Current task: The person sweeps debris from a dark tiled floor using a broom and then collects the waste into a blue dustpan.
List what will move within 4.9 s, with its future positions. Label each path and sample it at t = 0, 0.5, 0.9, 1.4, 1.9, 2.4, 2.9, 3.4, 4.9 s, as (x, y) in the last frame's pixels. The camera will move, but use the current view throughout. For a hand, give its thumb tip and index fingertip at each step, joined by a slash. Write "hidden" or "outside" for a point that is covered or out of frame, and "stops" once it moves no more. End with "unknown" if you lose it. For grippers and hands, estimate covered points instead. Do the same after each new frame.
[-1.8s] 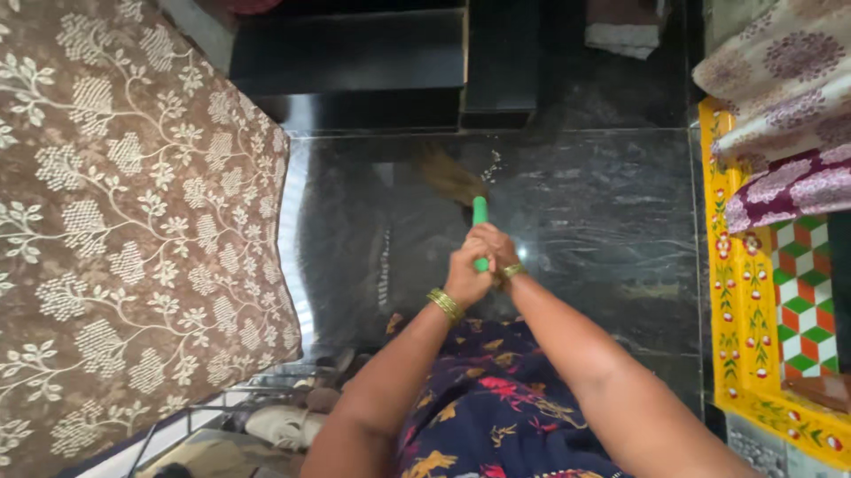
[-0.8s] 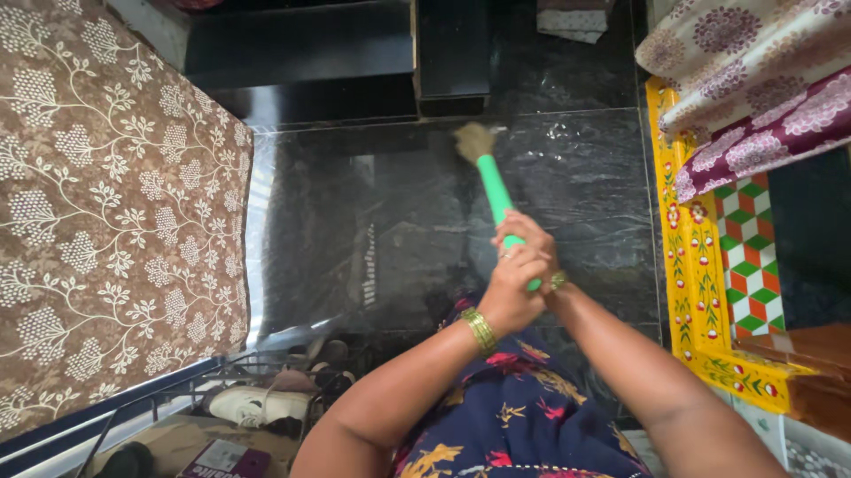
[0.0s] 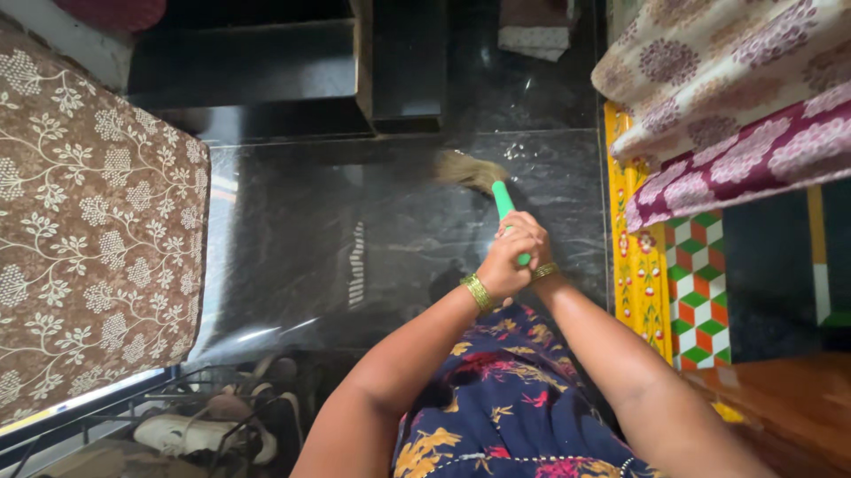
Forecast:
grass broom with green handle: (500, 189) (579, 132) (566, 119) (536, 74) outside outside outside outside outside
left hand: (527, 265)/(531, 259) (638, 232)/(665, 209) (627, 181)/(654, 137) (545, 90)/(546, 33) outside outside outside outside outside
right hand: (500, 236)/(502, 231) (592, 186)/(593, 177) (585, 141)/(583, 124) (514, 86)/(524, 77) outside outside outside outside outside

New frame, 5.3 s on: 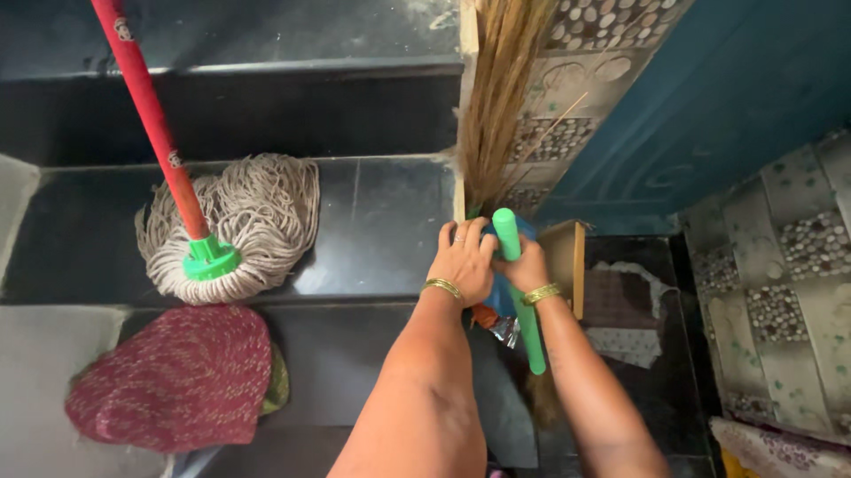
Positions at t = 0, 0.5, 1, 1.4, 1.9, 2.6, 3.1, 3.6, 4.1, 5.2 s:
grass broom with green handle: (536, 362) (533, 370) (536, 379) (533, 384) (532, 380) (537, 384) (552, 432) outside outside outside
blue plastic dustpan: (507, 259) (491, 277) (496, 276) (500, 258) (505, 243) (495, 236) (486, 237) (541, 332) (548, 367) outside
left hand: (486, 265)/(493, 238) (485, 270)/(486, 250) (493, 262)/(481, 254) (507, 261)/(493, 233) (515, 267)/(496, 214) (505, 264)/(510, 231) (508, 260)/(501, 230) (534, 390)/(527, 364) outside/(554, 462) outside
right hand: (491, 258)/(499, 242) (487, 266)/(500, 242) (497, 265)/(515, 243) (499, 267)/(513, 261) (498, 265)/(511, 256) (503, 265)/(513, 255) (532, 307)/(546, 299) (580, 437)/(597, 418) outside outside

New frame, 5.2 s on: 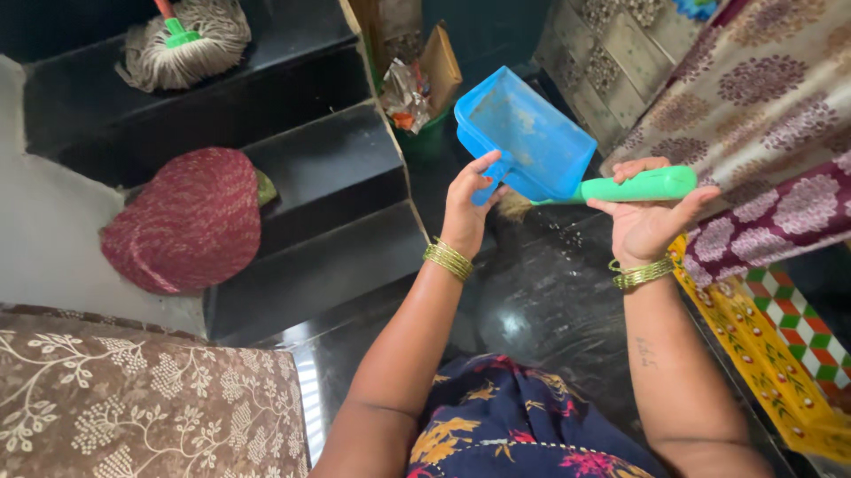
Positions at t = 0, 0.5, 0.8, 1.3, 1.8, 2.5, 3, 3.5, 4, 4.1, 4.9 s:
grass broom with green handle: (565, 198) (694, 253) (808, 295) (846, 325) (789, 327) (789, 283) (766, 228) (716, 233) (730, 272) (726, 275) (698, 286)
blue plastic dustpan: (524, 135) (631, 185) (706, 230) (715, 268) (617, 279) (637, 302) (651, 280) (634, 286) (598, 298) (591, 300) (583, 312)
left hand: (484, 177)/(497, 154) (588, 233)/(596, 203) (661, 283)/(662, 252) (673, 329)/(670, 292) (623, 362)/(604, 316) (621, 324)/(619, 322) (630, 297)/(631, 309) (621, 305)/(624, 311) (590, 322)/(587, 312) (584, 323)/(582, 314) (562, 326)/(565, 320)
right hand: (722, 191)/(635, 175) outside/(771, 244) outside/(829, 296) outside outside outside outside (836, 193)/outside (750, 293)/(761, 278) (726, 305)/(729, 277) (699, 296)/(698, 280)

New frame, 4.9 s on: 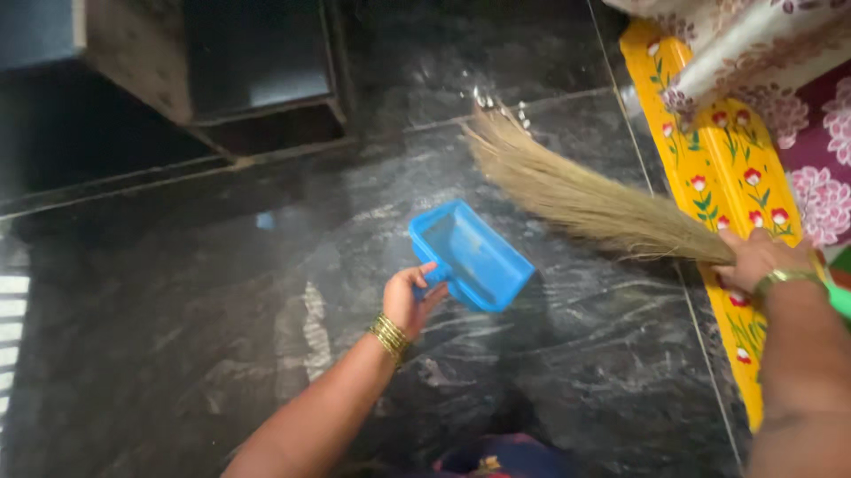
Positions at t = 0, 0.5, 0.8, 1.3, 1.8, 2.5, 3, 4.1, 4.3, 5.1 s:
grass broom with green handle: (725, 252) (666, 209) (599, 216) (659, 212) (567, 208) (577, 244) (580, 162) (523, 225) (546, 221) (483, 279)
blue plastic dustpan: (471, 256) (454, 221) (460, 173) (437, 171) (416, 185) (419, 188) (415, 196) (367, 209) (344, 222) (282, 262)
left hand: (420, 277)/(431, 266) (407, 238)/(407, 235) (412, 197)/(411, 192) (385, 197)/(387, 189) (365, 216)/(366, 209) (369, 221)/(372, 216) (361, 238)/(362, 229) (316, 232)/(319, 237) (286, 251)/(283, 253) (231, 301)/(225, 309)
right hand: (720, 272)/(727, 240) (656, 231)/(666, 180) (601, 234)/(599, 197) (650, 238)/(644, 179) (582, 216)/(564, 182) (586, 257)/(588, 224) (557, 179)/(592, 152) (503, 246)/(511, 206) (522, 237)/(538, 197) (478, 294)/(481, 253)

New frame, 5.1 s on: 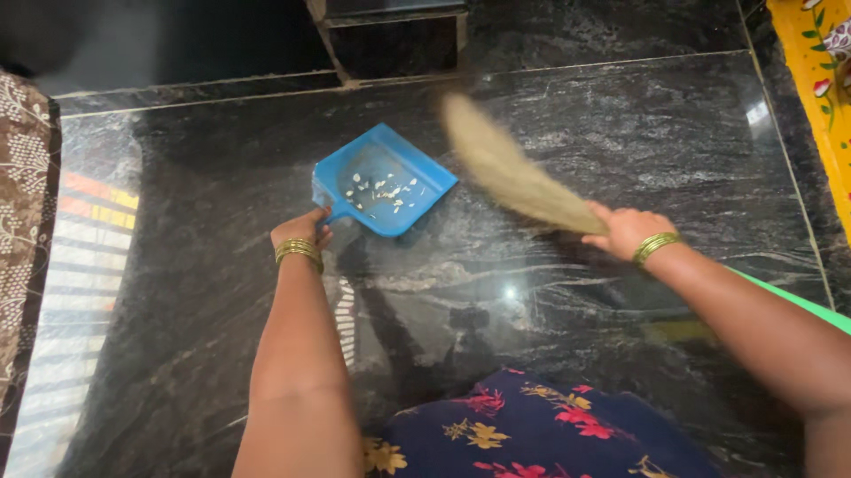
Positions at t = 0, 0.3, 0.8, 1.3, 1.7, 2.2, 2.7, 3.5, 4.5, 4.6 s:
grass broom with green handle: (596, 223) (615, 168) (570, 176) (696, 219) (776, 218) (782, 202) (742, 229) (533, 166) (609, 157) (635, 150)
blue plastic dustpan: (383, 181) (379, 186) (391, 175) (391, 175) (391, 175) (391, 175) (380, 188) (303, 260) (397, 119) (401, 120)
left hand: (329, 208)/(321, 216) (325, 212)/(319, 217) (423, 152)/(405, 178) (474, 129)/(479, 144) (369, 147)/(382, 148) (386, 162)/(373, 159) (337, 242)/(319, 230) (255, 307)/(248, 317) (393, 214)/(380, 210) (401, 213)/(393, 207)
right hand: (589, 236)/(596, 196) (596, 192)/(595, 145) (561, 199)/(553, 152) (697, 245)/(663, 191) (778, 244)/(748, 194) (774, 223)/(770, 173) (739, 249)/(740, 198) (519, 186)/(524, 149) (590, 170)/(601, 119) (607, 162)/(623, 110)

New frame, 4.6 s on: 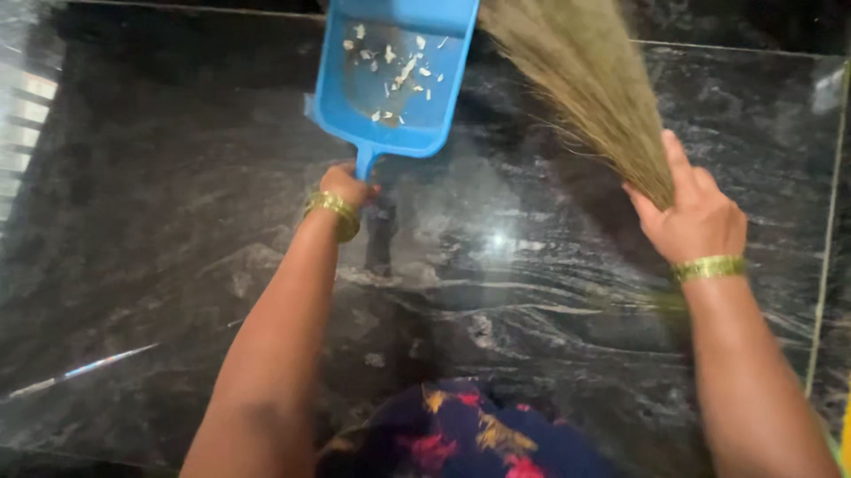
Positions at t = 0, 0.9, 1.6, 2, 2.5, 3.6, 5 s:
blue plastic dustpan: (395, 73) (416, 22) hidden hidden hidden hidden hidden
left hand: (380, 189)/(372, 178) (426, 249)/(377, 218) unknown

